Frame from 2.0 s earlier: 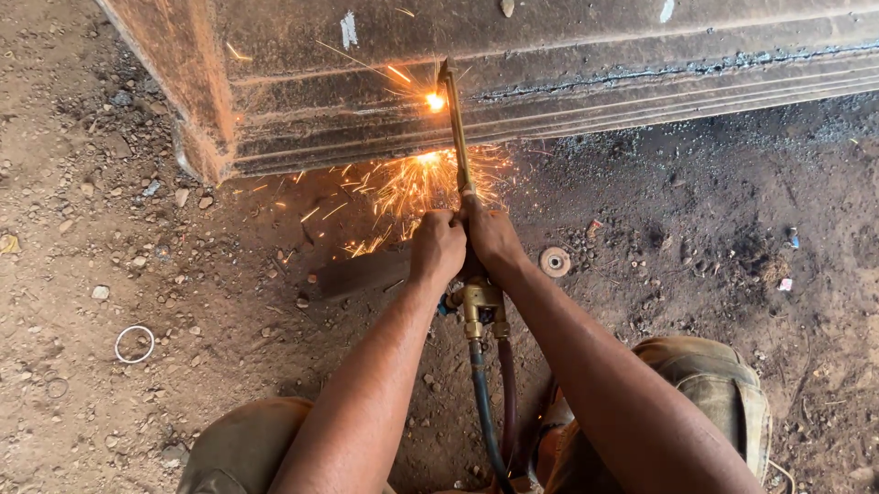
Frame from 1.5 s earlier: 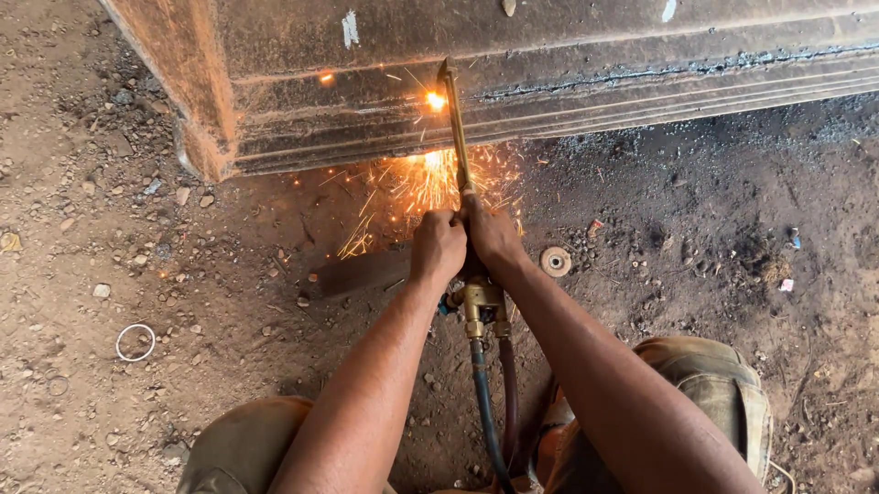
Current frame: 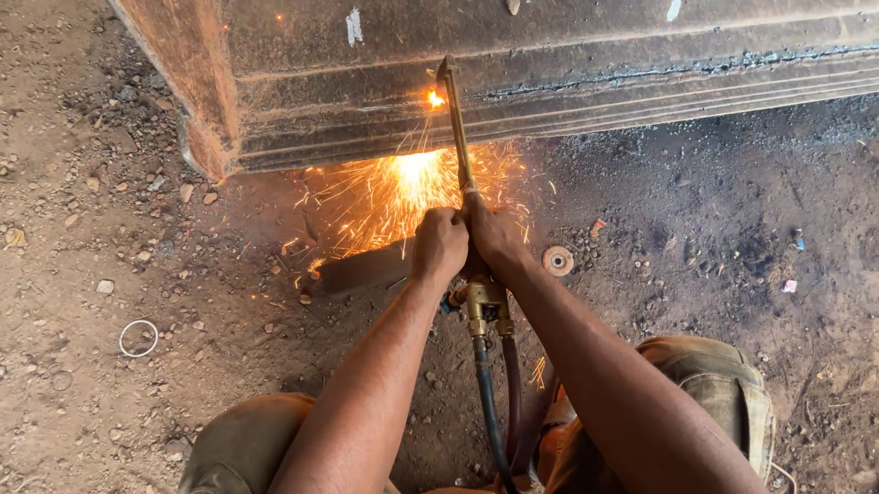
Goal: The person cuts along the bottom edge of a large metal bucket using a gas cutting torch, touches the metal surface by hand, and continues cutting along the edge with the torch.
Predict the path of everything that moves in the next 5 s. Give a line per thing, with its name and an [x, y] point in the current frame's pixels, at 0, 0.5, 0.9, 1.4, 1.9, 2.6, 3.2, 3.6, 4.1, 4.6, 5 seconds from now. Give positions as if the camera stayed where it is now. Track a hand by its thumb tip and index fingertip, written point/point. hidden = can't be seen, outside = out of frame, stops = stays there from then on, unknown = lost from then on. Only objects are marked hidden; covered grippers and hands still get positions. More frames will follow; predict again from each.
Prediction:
brass gas cutting torch with hoses: [468, 195] [467, 194] [467, 196] [467, 196] [467, 195] [502, 163] [538, 171] [507, 224] [488, 212] stops
left hand: [461, 223]/[465, 232] [461, 221]/[464, 235] [459, 217]/[459, 227] [459, 218]/[460, 233] [457, 217]/[457, 228] [471, 199]/[471, 195] [528, 388]/[506, 381] [543, 414]/[536, 418] [486, 209]/[469, 228] [485, 222]/[478, 228] [486, 226]/[477, 229]
right hand: [473, 191]/[462, 228] [470, 192]/[460, 228] [470, 193]/[464, 229] [470, 192]/[462, 231] [470, 193]/[459, 230] [477, 183]/[483, 189] [512, 187]/[524, 176] [490, 246]/[496, 236] [479, 229]/[474, 233] [482, 229]/[474, 240] [478, 229]/[478, 242]

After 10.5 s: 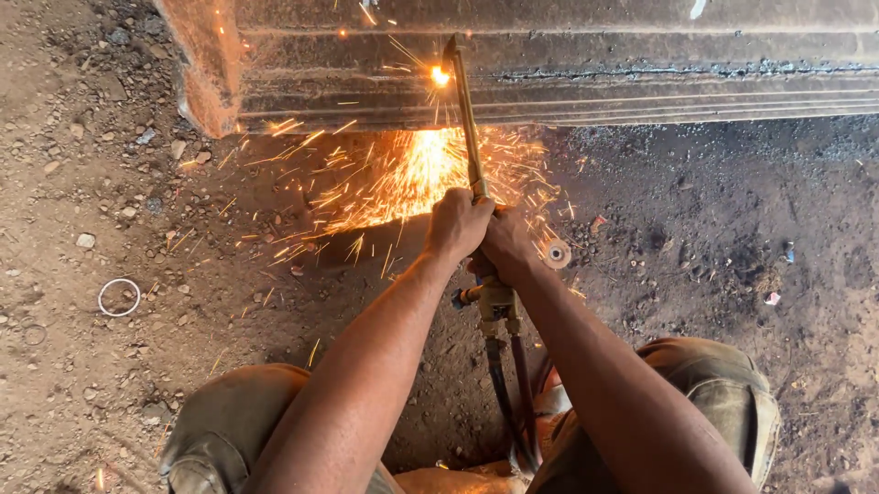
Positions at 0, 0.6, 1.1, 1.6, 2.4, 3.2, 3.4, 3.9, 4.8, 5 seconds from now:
left hand: [478, 213]/[473, 209] [487, 202]/[480, 217] [489, 201]/[480, 218] [487, 199]/[475, 211] [485, 199]/[474, 211] [487, 197]/[472, 206] [485, 199]/[470, 208] [488, 200]/[469, 205] [488, 203]/[466, 209] [490, 207]/[469, 211]

